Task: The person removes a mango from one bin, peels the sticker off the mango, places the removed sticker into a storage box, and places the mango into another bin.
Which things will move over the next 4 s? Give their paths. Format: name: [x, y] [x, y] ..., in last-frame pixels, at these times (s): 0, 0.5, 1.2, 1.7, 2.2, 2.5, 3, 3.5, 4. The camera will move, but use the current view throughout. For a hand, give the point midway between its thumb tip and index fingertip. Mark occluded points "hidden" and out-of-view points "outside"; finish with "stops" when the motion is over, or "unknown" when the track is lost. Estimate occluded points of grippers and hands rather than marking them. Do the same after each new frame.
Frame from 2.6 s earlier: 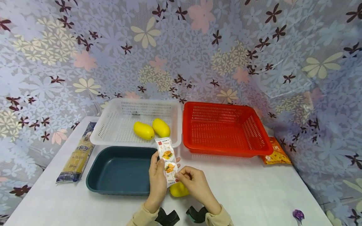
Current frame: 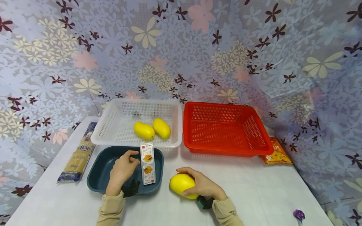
yellow mango: [184, 186] [183, 186] [184, 185] [184, 185] [185, 184] [191, 171] [190, 136] [184, 121] [174, 109]
white fruit label sticker: [148, 173] [149, 172] [132, 169] [141, 181] stops
sticker backing strip with printed label: [148, 163] [148, 161] [139, 161] [147, 178] stops
left hand: [143, 156] [143, 151] [137, 165] [133, 152] [145, 147] [149, 148] [151, 150] stops
right hand: [184, 180] [182, 182] [183, 182] [183, 181] [185, 177] [192, 163] [193, 127] [188, 112] [179, 101]

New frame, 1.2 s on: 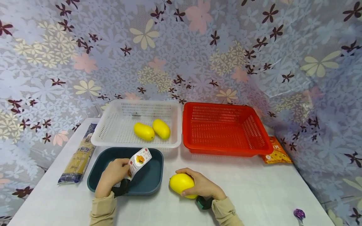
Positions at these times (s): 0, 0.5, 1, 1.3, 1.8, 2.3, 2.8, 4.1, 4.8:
yellow mango: [184, 185] [184, 185] [184, 184] [191, 171] [190, 136] [183, 121] [173, 110] [140, 126] [144, 131]
white fruit label sticker: [132, 169] [140, 181] stops
sticker backing strip with printed label: [139, 161] [147, 179] stops
left hand: [137, 166] [133, 153] [144, 148] [149, 148] [151, 151] stops
right hand: [183, 182] [183, 182] [184, 177] [191, 163] [192, 127] [187, 112] [178, 102] [143, 117] [148, 114]

